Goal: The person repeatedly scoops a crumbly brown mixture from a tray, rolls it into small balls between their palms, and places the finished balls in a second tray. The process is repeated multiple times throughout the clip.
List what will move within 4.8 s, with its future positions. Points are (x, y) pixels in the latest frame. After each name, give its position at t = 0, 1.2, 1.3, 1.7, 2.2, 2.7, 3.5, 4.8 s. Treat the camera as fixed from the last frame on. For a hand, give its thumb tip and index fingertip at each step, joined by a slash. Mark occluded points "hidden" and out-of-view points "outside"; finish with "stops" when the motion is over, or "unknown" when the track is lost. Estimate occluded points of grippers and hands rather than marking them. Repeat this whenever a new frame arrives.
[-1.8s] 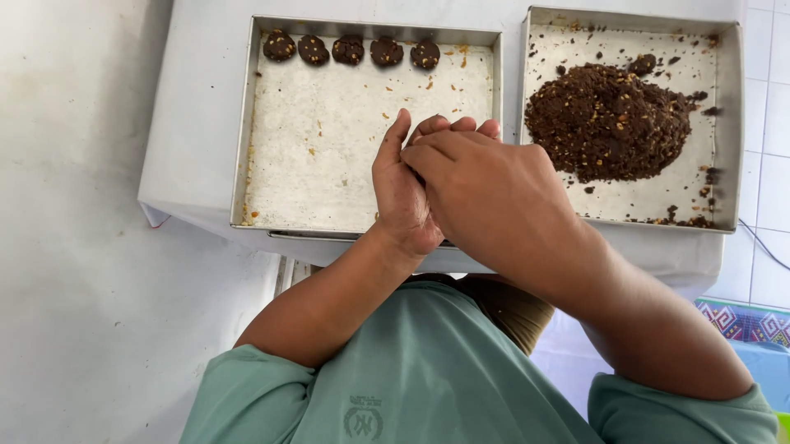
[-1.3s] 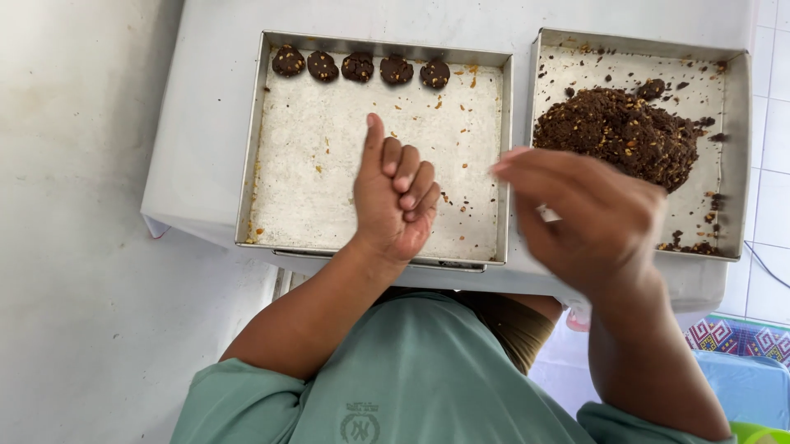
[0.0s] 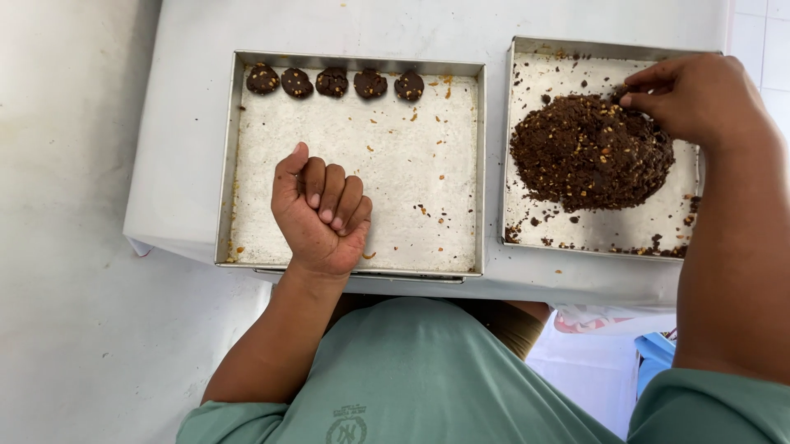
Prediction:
brown cookie dough ball: hidden hidden hidden hidden (423, 215) (447, 191) (483, 155) hidden
left hand: (306, 149)/(312, 205) (324, 139)/(356, 193) (328, 136)/(347, 202) (336, 145)/(357, 218) (401, 151)/(467, 163) (380, 154)/(461, 168) (401, 170)/(429, 144) (420, 224)/(427, 216)
right hand: (624, 100)/(629, 88) (636, 131)/(644, 101) (617, 127)/(628, 90) (586, 144)/(595, 136) (470, 242)/(455, 243) (438, 228)/(402, 219) (507, 157)/(480, 138) (673, 168)/(664, 208)

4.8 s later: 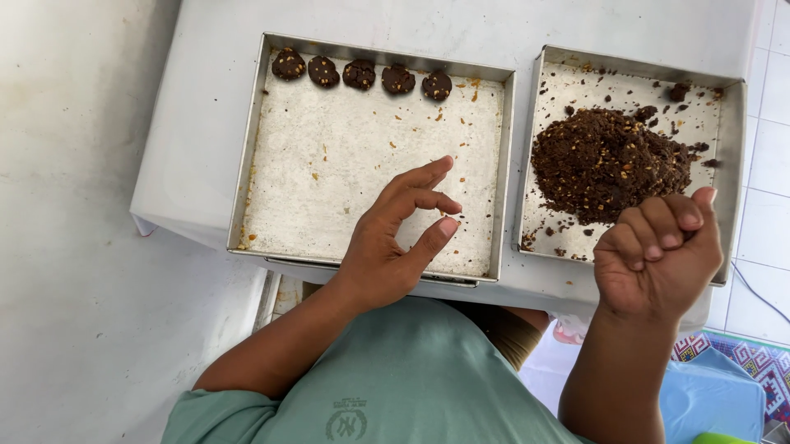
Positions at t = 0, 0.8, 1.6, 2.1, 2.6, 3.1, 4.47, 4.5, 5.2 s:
brown cookie dough ball: hidden hidden (406, 213) (440, 226) hidden hidden hidden hidden (400, 211)
left hand: (451, 223)/(457, 216) (446, 226)/(453, 221) (369, 156)/(403, 198) (443, 173)/(475, 162) (383, 165)/(468, 133) (333, 351)/(300, 269) (311, 147)/(435, 98) (311, 144)/(437, 93) (324, 140)/(408, 96)
right hand: (701, 188)/(691, 227) (665, 187)/(652, 234) (455, 236)/(429, 244) (473, 214)/(483, 145) (380, 334)/(348, 235) (367, 321)/(343, 215) (299, 381)/(232, 276) (292, 404)/(215, 320) (469, 225)/(460, 177)

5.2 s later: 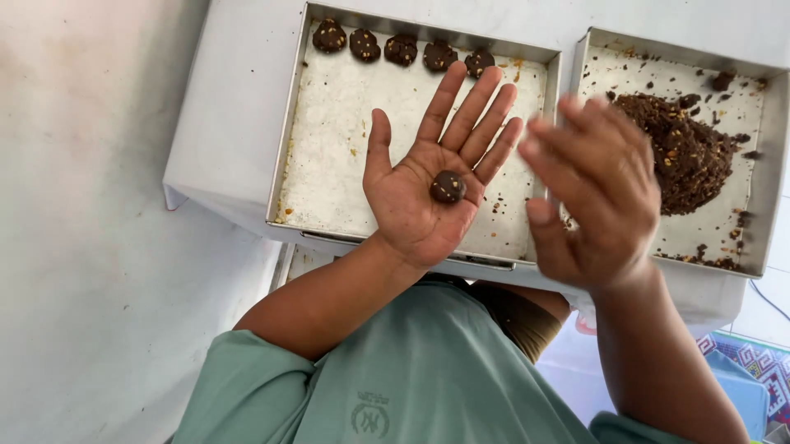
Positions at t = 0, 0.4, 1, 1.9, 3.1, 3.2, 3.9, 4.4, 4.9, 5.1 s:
brown cookie dough ball: (448, 187) (462, 189) (453, 192) hidden (429, 190) (429, 188) (445, 211) (510, 71) stops
left hand: (378, 109)/(462, 68) (388, 110)/(475, 63) (376, 117)/(464, 67) (372, 118)/(465, 68) (340, 116)/(441, 56) (340, 114)/(437, 54) (402, 114)/(482, 93) (396, 155)/(415, 120) (382, 152)/(399, 130) (382, 152)/(399, 131)
right hand: (535, 198)/(527, 148) (473, 262)/(462, 198) (475, 268)/(475, 200) (438, 273)/(436, 192) (410, 277)/(437, 215) (428, 280)/(445, 178) (439, 224)/(456, 198) (513, 82)/(524, 51) (493, 105)/(504, 61) (490, 106)/(505, 58)

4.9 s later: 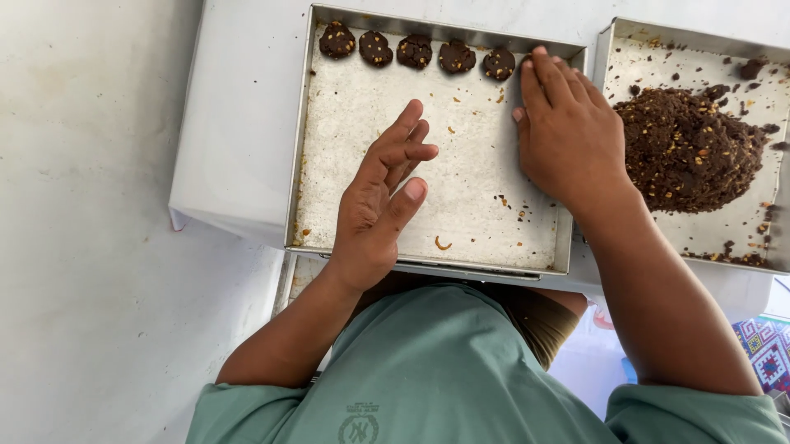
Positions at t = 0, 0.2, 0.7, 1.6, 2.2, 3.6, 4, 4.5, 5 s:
left hand: (418, 184)/(433, 157) (418, 183)/(432, 157) (426, 181)/(440, 157) (430, 181)/(445, 160) (433, 179)/(448, 160) (411, 160)/(428, 155) (407, 161)/(426, 154) (411, 165)/(432, 159) (414, 167)/(433, 163)
right hand: (517, 110)/(526, 61) (514, 111)/(528, 59) (531, 97)/(529, 59) (535, 106)/(543, 103) (671, 119)/(693, 83) (704, 93)/(704, 83) (734, 107)/(734, 92) (768, 183)/(755, 174) (770, 157)/(757, 131)

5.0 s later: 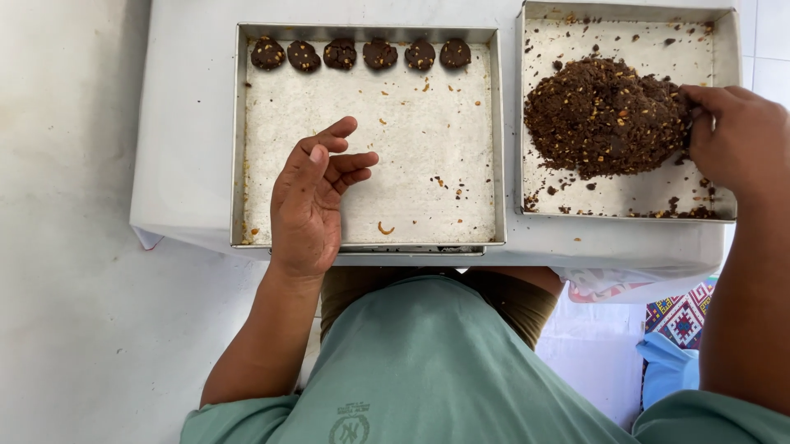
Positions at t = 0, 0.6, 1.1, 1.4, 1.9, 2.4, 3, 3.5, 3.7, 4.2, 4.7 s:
brown cookie dough ball: hidden hidden hidden hidden hidden (646, 185) (648, 186) (649, 190) (649, 190) (645, 195) (719, 155)
left hand: (318, 152)/(340, 148) (318, 153)/(342, 148) (324, 154)/(349, 152) (323, 155)/(349, 157) (324, 154)/(352, 158) (321, 153)/(350, 157) (323, 155)/(350, 155) (325, 155)/(352, 157) (323, 154)/(352, 158) (323, 156)/(352, 160) (332, 160)/(361, 166)
right hand: (701, 110)/(686, 88) (700, 126)/(695, 119) (689, 148)/(697, 155) (699, 150)/(692, 120) (655, 177)/(652, 174) (650, 157)/(668, 148) (660, 159)/(673, 152) (723, 156)/(729, 155) (692, 192)/(679, 171) (632, 194)/(635, 182) (741, 145)/(723, 130)

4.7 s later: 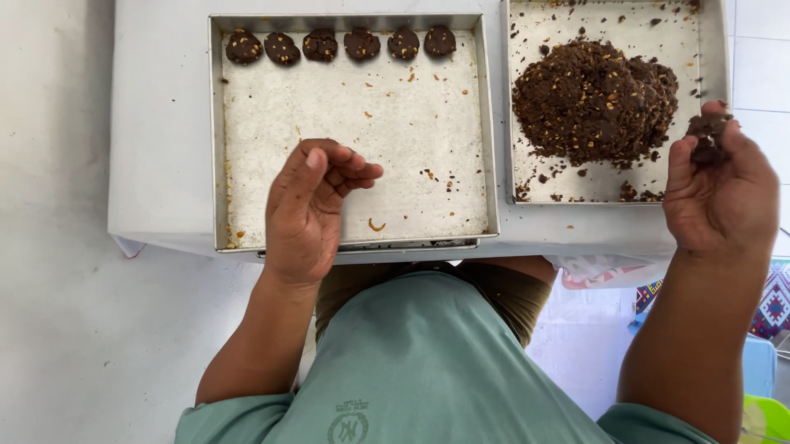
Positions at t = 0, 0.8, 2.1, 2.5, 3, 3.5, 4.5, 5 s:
brown cookie dough ball: (707, 137) (407, 175) (397, 163) (409, 168) (422, 177) (405, 185) (384, 188) hidden
left hand: (315, 154)/(346, 160) (387, 131)/(420, 135) (353, 117)/(421, 111) (360, 125)/(433, 98) (354, 132)/(423, 110) (376, 133)/(430, 122) (327, 134)/(381, 164) (329, 138)/(422, 102)
right hand: (730, 126)/(712, 111) (430, 191)/(401, 157) (446, 172)/(440, 154) (409, 181)/(399, 159) (434, 184)/(419, 148) (411, 183)/(411, 174) (420, 205)/(413, 204) (366, 276)/(348, 184)

